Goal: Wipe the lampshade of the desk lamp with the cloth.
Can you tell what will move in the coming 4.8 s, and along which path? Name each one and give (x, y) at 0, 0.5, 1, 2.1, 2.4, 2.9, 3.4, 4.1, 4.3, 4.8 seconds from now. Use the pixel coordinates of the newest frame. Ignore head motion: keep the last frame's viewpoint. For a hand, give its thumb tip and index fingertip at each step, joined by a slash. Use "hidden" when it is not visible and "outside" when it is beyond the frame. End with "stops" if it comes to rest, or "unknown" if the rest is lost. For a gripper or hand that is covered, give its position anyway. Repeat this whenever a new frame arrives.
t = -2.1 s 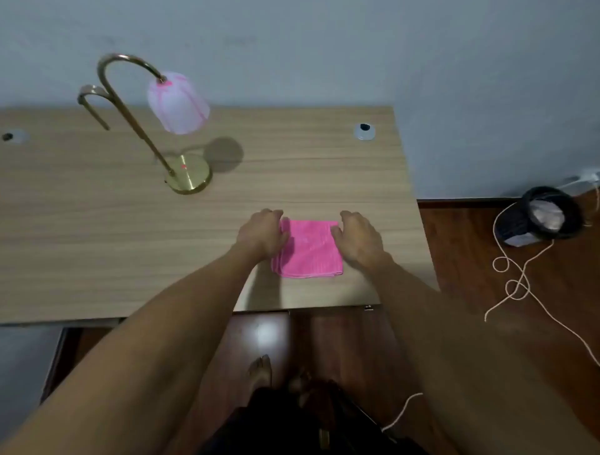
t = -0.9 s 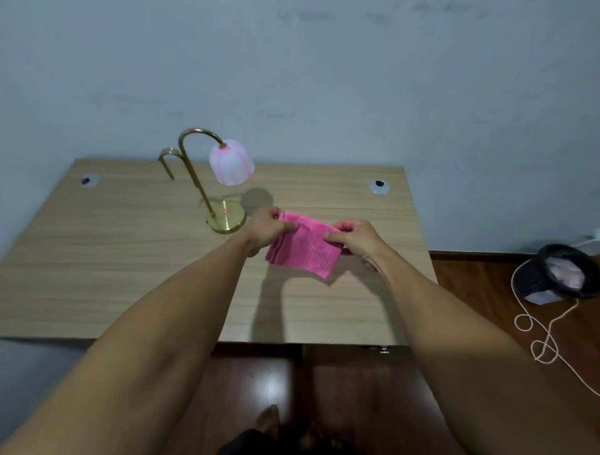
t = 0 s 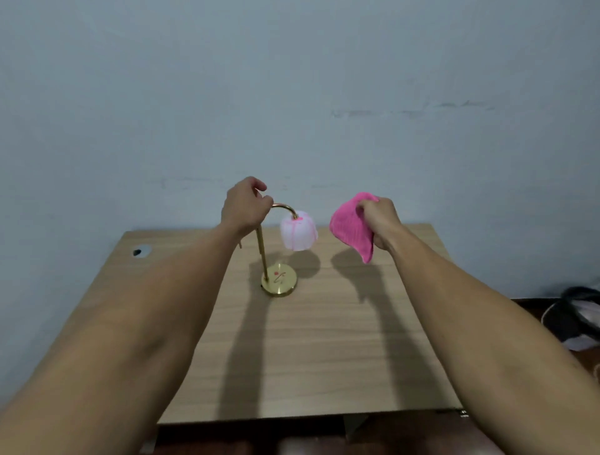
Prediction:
pink cloth: (352, 225) (307, 211) (301, 222) (299, 224) (293, 229) (288, 230) (291, 238) (286, 240) (287, 240) (295, 242)
left hand: (267, 199)/(264, 192) (264, 211)/(263, 211) (262, 213)/(263, 213) (263, 215)/(265, 215) (262, 215)/(264, 217) stops
right hand: (364, 214)/(355, 209) (307, 208)/(298, 205) (305, 219)/(293, 204) (297, 226)/(301, 209) (293, 241)/(298, 221) (286, 235)/(289, 220) (292, 237)/(297, 222) (288, 228)/(293, 225) (288, 225)/(295, 223) (297, 224)/(303, 221)

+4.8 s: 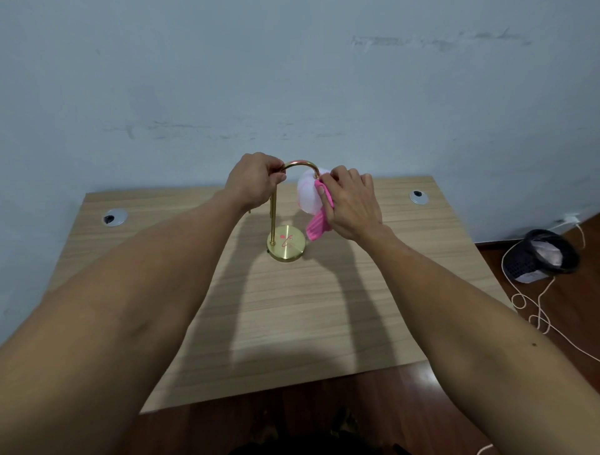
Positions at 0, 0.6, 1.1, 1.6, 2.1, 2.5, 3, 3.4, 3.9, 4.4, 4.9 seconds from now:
pink cloth: (322, 206) (333, 212) (333, 201) (324, 192) (323, 199) (337, 261) (329, 206) (349, 191) (349, 185) (317, 190) (322, 198)
right hand: (326, 185)/(329, 181) (345, 176)/(341, 181) (323, 196)/(335, 169) (322, 198)/(324, 174) (320, 218)/(321, 190) (359, 226)/(349, 235) (307, 217)/(335, 200) (340, 180)/(348, 164) (347, 184)/(347, 176) (306, 210)/(302, 181) (296, 229)/(290, 204)

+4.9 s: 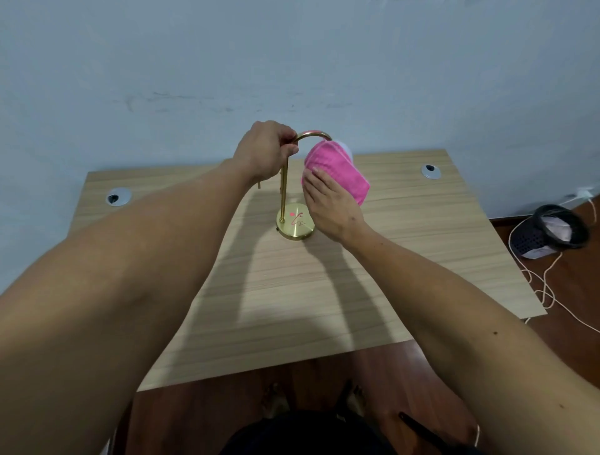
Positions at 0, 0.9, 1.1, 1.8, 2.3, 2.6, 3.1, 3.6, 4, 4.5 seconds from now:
pink cloth: (336, 171) (337, 160) (340, 177) (341, 133) (331, 129) (355, 174) (335, 175) (333, 171) (360, 215) (347, 140)
right hand: (309, 204)/(302, 178) (328, 155)/(339, 137) (325, 183)/(359, 164) (346, 129)/(329, 137) (339, 123)/(325, 147) (363, 147)/(345, 158) (324, 202)/(328, 172) (308, 202)/(309, 182) (335, 233)/(337, 232) (348, 129)/(331, 121)

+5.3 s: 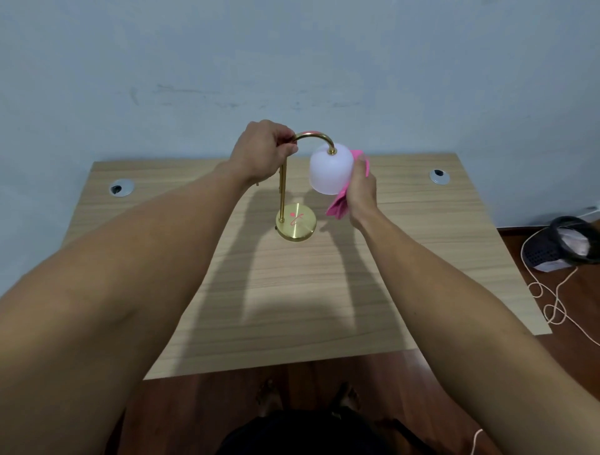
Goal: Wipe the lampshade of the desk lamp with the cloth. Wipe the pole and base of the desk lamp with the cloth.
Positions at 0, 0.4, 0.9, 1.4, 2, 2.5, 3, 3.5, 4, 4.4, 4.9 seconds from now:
pink cloth: (348, 188) (364, 186) (324, 135) (303, 149) (315, 140) (304, 155) (293, 176) (287, 208) (271, 169) stops
left hand: (292, 147)/(292, 153) (274, 179)/(250, 134) (261, 172)/(260, 175) (258, 174)/(255, 185) (256, 175)/(255, 185) (258, 177)/(256, 188) (256, 177)/(256, 187) (257, 178)/(254, 191) (244, 196)/(253, 198) (246, 194)/(255, 197) (249, 192)/(256, 196)
right hand: (357, 155)/(340, 169) (386, 161)/(365, 171) (302, 114)/(305, 99) (278, 157)/(283, 134) (301, 144)/(313, 118) (282, 174)/(283, 145) (324, 144)/(305, 156) (298, 187)/(286, 198) (264, 191)/(252, 159) (269, 195)/(259, 169) (271, 195)/(260, 177)

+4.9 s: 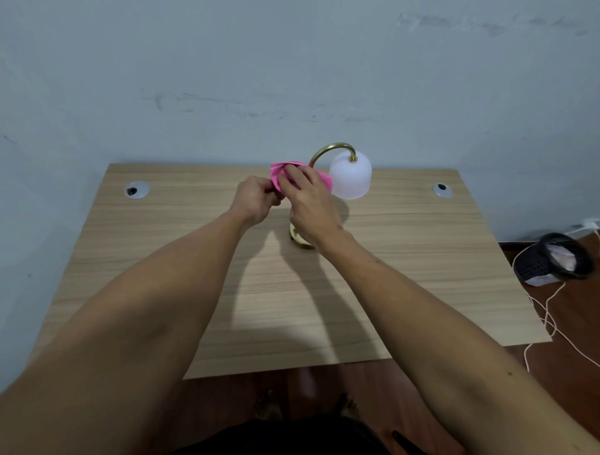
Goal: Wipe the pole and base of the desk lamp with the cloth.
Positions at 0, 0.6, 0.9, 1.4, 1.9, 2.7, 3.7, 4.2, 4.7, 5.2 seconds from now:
pink cloth: (300, 176) (297, 176) (296, 176) (298, 174) (321, 218) (333, 227) (327, 226) (325, 226) (318, 227) (328, 227)
left hand: (273, 197)/(280, 201) (272, 199)/(280, 202) (273, 198)/(281, 200) (277, 199)/(282, 198) (278, 194)/(278, 194) (311, 191)/(307, 200) (305, 192)/(304, 199) stops
right hand: (299, 200)/(286, 183) (302, 200)/(285, 178) (302, 201)/(286, 177) (309, 196)/(297, 171) (334, 228)/(319, 203) (336, 220)/(327, 214) (323, 242)/(306, 227) (317, 240)/(302, 226) (314, 247)/(299, 235) (324, 253)/(306, 245)

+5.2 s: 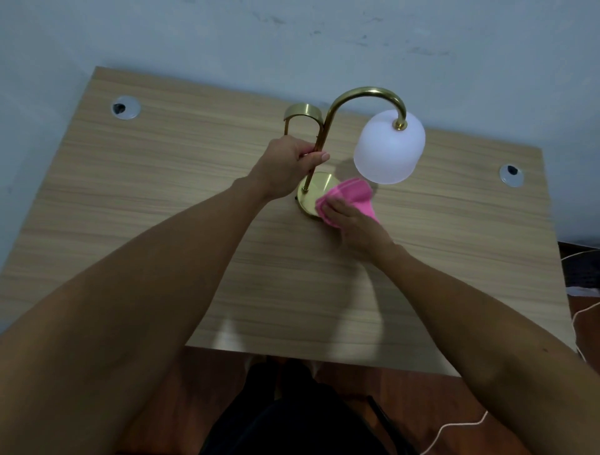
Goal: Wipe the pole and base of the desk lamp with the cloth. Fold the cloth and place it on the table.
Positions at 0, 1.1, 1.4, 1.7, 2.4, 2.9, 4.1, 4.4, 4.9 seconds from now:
pink cloth: (348, 201) (339, 201) (343, 193) (347, 193) (329, 213) (373, 203) (302, 240) (317, 232) (380, 263)
left hand: (326, 152)/(319, 165) (326, 152)/(315, 169) (327, 152)/(318, 170) (326, 153)/(319, 168) (327, 153)/(322, 165) (327, 152)/(324, 159) (273, 213)/(278, 217) (289, 222)/(293, 223) (365, 239)/(365, 235)
right hand: (336, 232)/(316, 217) (326, 215)/(314, 195) (325, 202)/(319, 180) (341, 212)/(327, 192) (303, 229)/(304, 210) (360, 209)/(358, 196) (300, 217)/(293, 211) (315, 219)/(312, 214) (412, 268)/(406, 258)

